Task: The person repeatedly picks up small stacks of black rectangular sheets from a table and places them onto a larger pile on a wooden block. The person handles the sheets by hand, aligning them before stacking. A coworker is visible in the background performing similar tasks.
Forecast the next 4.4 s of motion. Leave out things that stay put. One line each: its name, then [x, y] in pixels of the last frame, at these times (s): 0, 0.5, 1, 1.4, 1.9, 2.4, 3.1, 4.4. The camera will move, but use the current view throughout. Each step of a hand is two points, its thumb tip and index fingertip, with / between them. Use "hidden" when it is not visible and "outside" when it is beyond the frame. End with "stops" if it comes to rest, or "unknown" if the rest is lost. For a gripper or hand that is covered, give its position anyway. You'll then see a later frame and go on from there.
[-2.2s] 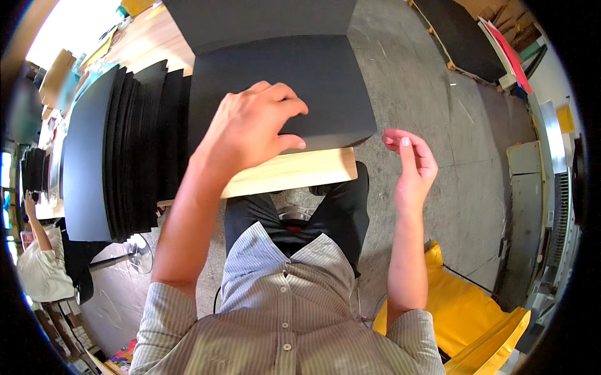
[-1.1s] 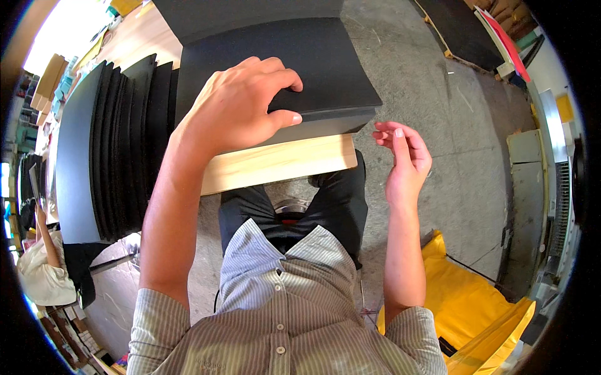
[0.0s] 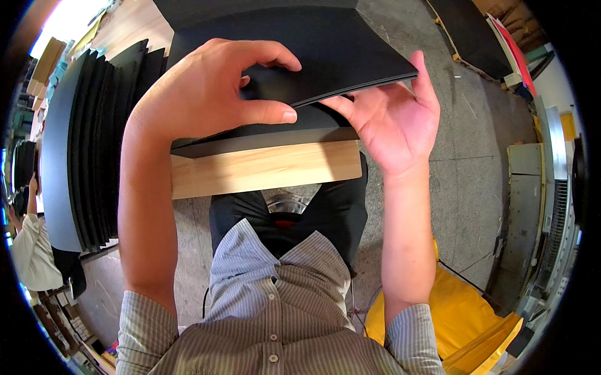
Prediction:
small stack of black sheets: [286, 54] [296, 76] [295, 73] [287, 76] stops
left hand: [273, 112]/[285, 69] [298, 119]/[300, 75] [301, 118]/[303, 74] [296, 118]/[299, 75] [308, 119]/[303, 76] [299, 116]/[303, 73] [280, 106]/[298, 73] [302, 117]/[306, 56]
right hand: [419, 57]/[368, 32] [430, 48]/[352, 21] [429, 54]/[366, 27] unknown

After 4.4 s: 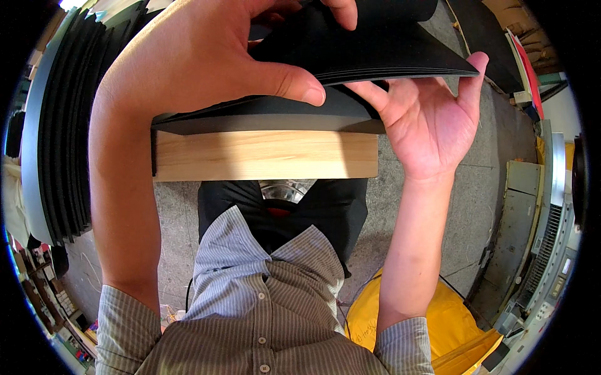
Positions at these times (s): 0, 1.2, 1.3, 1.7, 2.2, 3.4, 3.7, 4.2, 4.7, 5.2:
small stack of black sheets: [319, 45] [323, 41] [322, 41] [318, 37] [350, 26] [349, 16] [344, 12] [329, 24] [331, 35] [333, 35]
left hand: [337, 102]/[352, 25] [328, 84]/[349, 27] [324, 82]/[346, 27] [323, 75]/[340, 24] [309, 85]/[322, 27] [303, 82]/[319, 31] [290, 58]/[329, 24] [299, 101]/[340, 43] [296, 94]/[343, 29] [298, 100]/[341, 24]

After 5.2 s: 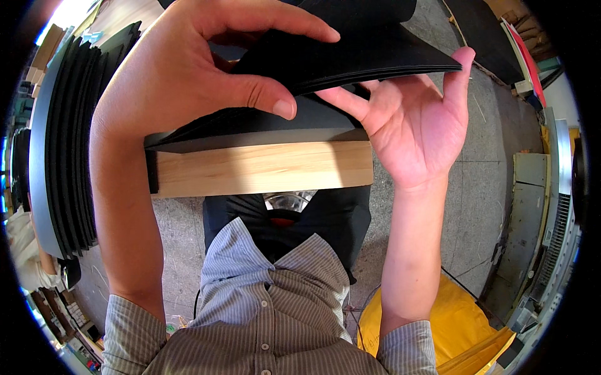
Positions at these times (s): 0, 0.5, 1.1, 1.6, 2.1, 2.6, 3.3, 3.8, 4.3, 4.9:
small stack of black sheets: [305, 49] [304, 49] [304, 49] [305, 49] [302, 49] [280, 23] [281, 29] [265, 32] [353, 33] [39, 207]
left hand: [277, 118]/[314, 36] [278, 117]/[312, 39] [281, 119]/[316, 39] [282, 119]/[315, 39] [282, 119]/[317, 40] [276, 81]/[346, 62] [281, 111]/[343, 78] [288, 109]/[342, 66] [71, 345]/[49, 205] [60, 294]/[58, 279]

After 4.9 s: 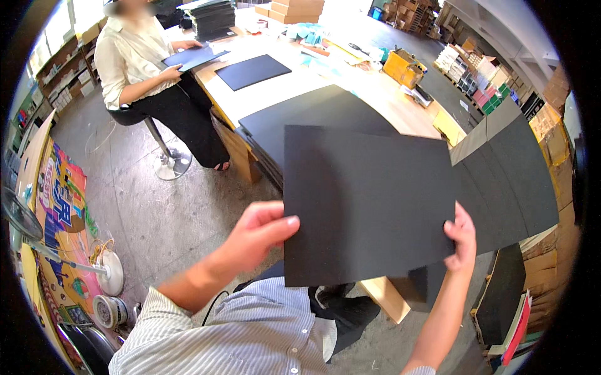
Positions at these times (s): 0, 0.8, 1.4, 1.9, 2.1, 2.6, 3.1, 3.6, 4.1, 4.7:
small stack of black sheets: [371, 202] [399, 208] [430, 254] [434, 254] [436, 258] [439, 263] [442, 260] [438, 263] stops
left hand: [295, 216]/[311, 214] [344, 202]/[356, 213] [415, 280]/[431, 267] [408, 273]/[424, 270] [401, 283]/[420, 273] [404, 279]/[422, 272] [415, 274]/[427, 268] stops
right hand: [447, 221]/[440, 192] [474, 224]/[469, 204] [462, 291]/[463, 279] [466, 286]/[456, 279] [464, 298]/[452, 289] [460, 309]/[450, 293] [439, 319]/[436, 310] [424, 307]/[438, 304] [426, 307]/[438, 303] [429, 306]/[440, 306]

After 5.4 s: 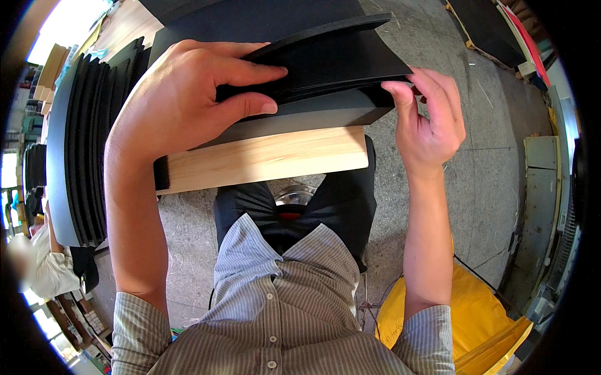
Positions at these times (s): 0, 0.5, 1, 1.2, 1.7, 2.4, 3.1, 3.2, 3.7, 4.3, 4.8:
small stack of black sheets: [272, 36] [272, 34] [262, 40] [267, 42] [255, 37] [243, 36] [259, 24] [259, 22] [268, 27] [245, 48] [267, 76]
left hand: [265, 106]/[275, 66] [258, 111]/[271, 70] [246, 98]/[303, 80] [259, 116]/[303, 86] [257, 125]/[299, 81] [256, 99]/[302, 78] [246, 76]/[290, 43] [247, 72]/[289, 41] [256, 90]/[294, 55] [267, 116]/[327, 95] [252, 163]/[268, 123]
right hand: [379, 81]/[406, 73] [378, 69]/[408, 63] [375, 103]/[404, 72] [369, 115]/[387, 76] [379, 111]/[399, 62] [417, 104]/[422, 83] [405, 10]/[358, 37] [401, 12]/[358, 34] [385, 40]/[372, 48] [366, 26]/[355, 27] [405, 100]/[391, 68]

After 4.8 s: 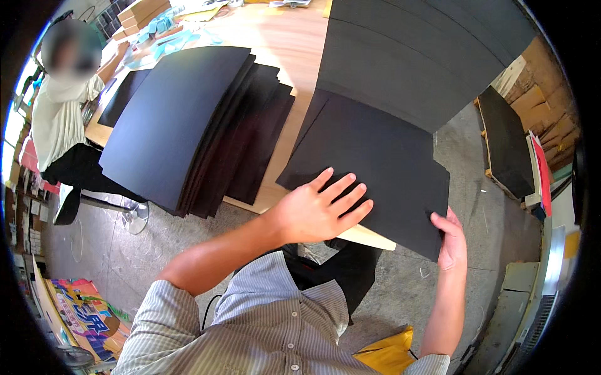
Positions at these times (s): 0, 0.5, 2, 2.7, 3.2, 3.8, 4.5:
small stack of black sheets: [371, 173] [422, 147] [440, 169] [140, 125] [161, 131] [184, 124] [168, 124]
left hand: [343, 221]/[367, 204] [330, 136]/[332, 109] [342, 196]/[333, 177] [123, 189]/[134, 200] [133, 173]/[142, 195] [135, 191]/[148, 154] [352, 232]/[363, 206]
right hand: [434, 219]/[432, 196] [468, 218]/[484, 186] [476, 186]/[478, 174] [209, 33]/[210, 18] [211, 49]/[215, 39] [212, 51]/[219, 48] [446, 215]/[447, 201]

